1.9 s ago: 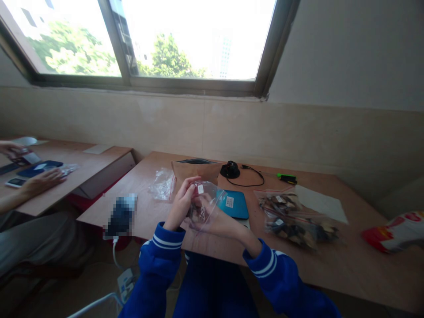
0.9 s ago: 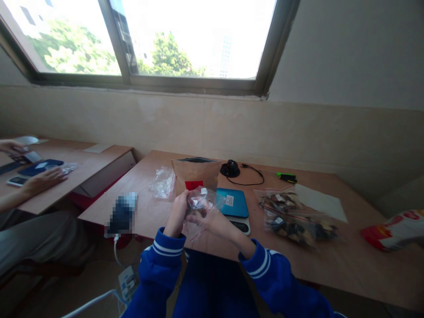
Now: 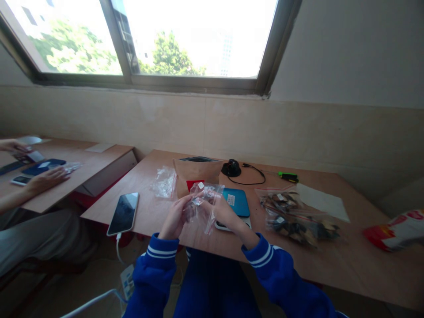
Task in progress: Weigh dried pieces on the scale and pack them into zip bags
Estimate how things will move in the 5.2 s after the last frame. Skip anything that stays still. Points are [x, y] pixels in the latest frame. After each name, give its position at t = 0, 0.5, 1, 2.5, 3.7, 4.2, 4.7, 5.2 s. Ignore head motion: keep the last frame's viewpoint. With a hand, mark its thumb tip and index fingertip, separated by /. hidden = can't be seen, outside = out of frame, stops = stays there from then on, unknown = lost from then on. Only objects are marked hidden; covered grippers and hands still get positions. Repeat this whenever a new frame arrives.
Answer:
clear zip bag with white label: [203, 205] [197, 199] [189, 197] [187, 208] stops
small bunch of dried pieces: [207, 199] [215, 192] [209, 185] hidden hidden hidden hidden hidden
left hand: [194, 197]/[198, 195] [187, 198]/[193, 192] [180, 199]/[185, 191] [178, 206]/[180, 202] [178, 206]/[180, 202] [178, 201]/[181, 199] unknown
right hand: [196, 199]/[195, 198] [211, 183]/[210, 186] [209, 175]/[209, 178] [192, 159]/[193, 157] [197, 155]/[190, 154] [200, 205]/[192, 201] [199, 210]/[198, 210] [200, 158]/[197, 156]

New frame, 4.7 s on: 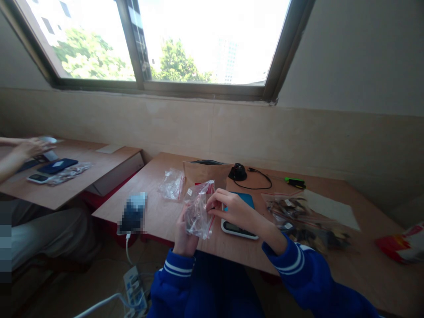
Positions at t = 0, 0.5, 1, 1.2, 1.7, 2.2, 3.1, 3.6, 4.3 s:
clear zip bag with white label: [196, 209] [195, 208] [195, 205] [203, 207] [216, 215] [220, 218] [224, 214] stops
right hand: [210, 212]/[209, 211] [210, 162]/[207, 159] [209, 199]/[214, 197] [202, 214]/[205, 209] [200, 221]/[197, 222] [203, 224]/[205, 226] [206, 219]/[209, 219] stops

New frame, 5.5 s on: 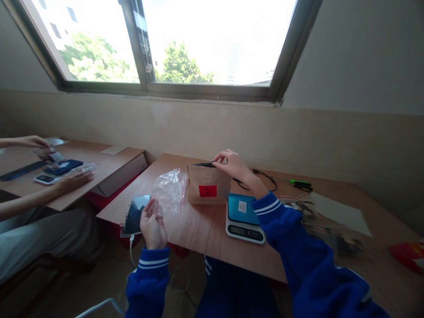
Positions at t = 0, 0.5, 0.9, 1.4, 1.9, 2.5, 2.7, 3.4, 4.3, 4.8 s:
clear zip bag with white label: [167, 193] [172, 188] [175, 186] stops
zip bag of dried pieces: [311, 243] [311, 243] [311, 243] [304, 239] [309, 248] [276, 246] [261, 249] [254, 253] [258, 256] [283, 259]
right hand: [215, 163]/[215, 163] [230, 166]/[225, 165] [272, 199]/[265, 197] [308, 232]/[307, 229] [315, 238]/[316, 237] [297, 260]/[300, 270] [279, 269]/[271, 275] [277, 270]/[258, 248] [282, 257]/[277, 258] [300, 235]/[293, 235]

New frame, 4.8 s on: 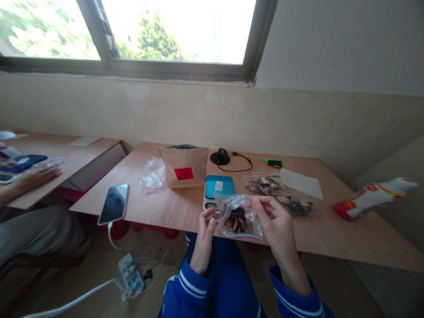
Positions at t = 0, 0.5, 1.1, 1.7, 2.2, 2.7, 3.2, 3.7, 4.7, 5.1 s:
zip bag of dried pieces: [237, 220] [215, 216] [206, 210] [194, 205] [187, 207] [187, 209] [192, 209] [178, 205] [173, 201] [173, 201]
handful of brown dried slices: hidden hidden hidden hidden [194, 199] [194, 201] [196, 197] [209, 188] [190, 151] [184, 154]
left hand: [212, 218]/[215, 211] [207, 219]/[206, 206] [201, 215]/[197, 203] [190, 206]/[190, 199] [183, 203]/[187, 199] [182, 205]/[189, 201] [182, 204]/[188, 200] [183, 202]/[172, 198] [187, 170]/[187, 167] [186, 172]/[188, 171]
right hand: [252, 199]/[250, 201] [233, 212]/[226, 211] [206, 212]/[206, 200] [197, 204]/[194, 192] [186, 198]/[185, 197] [186, 203]/[186, 204] [197, 184]/[195, 188] [213, 175]/[210, 178] [185, 137]/[183, 143] [180, 147]/[176, 147]

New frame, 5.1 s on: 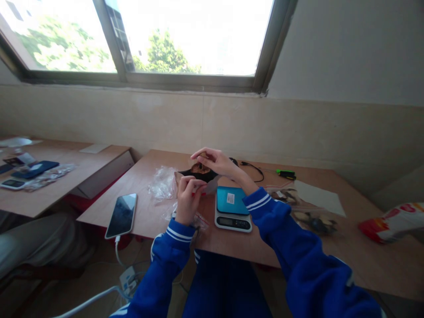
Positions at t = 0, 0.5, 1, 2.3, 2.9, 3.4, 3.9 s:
zip bag of dried pieces: [195, 222] [195, 222] [195, 222] [187, 221] [189, 221] [190, 218] [196, 221]
handful of dark dried slices: hidden hidden hidden [193, 216] [196, 213] [212, 206] [221, 164]
left hand: [202, 185]/[204, 184] [200, 181]/[201, 177] [175, 191]/[170, 183] [176, 217]/[178, 209] unknown
right hand: [198, 160]/[192, 159] [213, 168]/[195, 168] [222, 166]/[207, 163] [190, 215]/[187, 208] [190, 213]/[191, 205] [207, 197]/[206, 193] [218, 153]/[215, 149]

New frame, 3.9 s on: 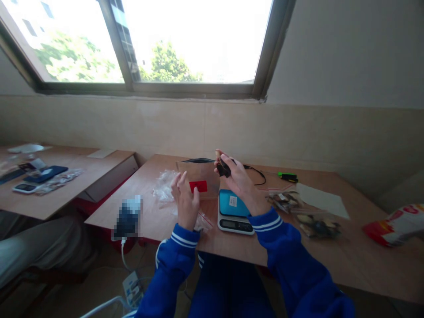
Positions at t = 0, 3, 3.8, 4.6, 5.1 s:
zip bag of dried pieces: [200, 223] hidden [191, 225] [195, 220] [204, 227]
right hand: [220, 156]/[217, 153] [205, 208]/[204, 206] [217, 167]/[211, 165] [201, 223]/[199, 225] [202, 228]/[199, 226]

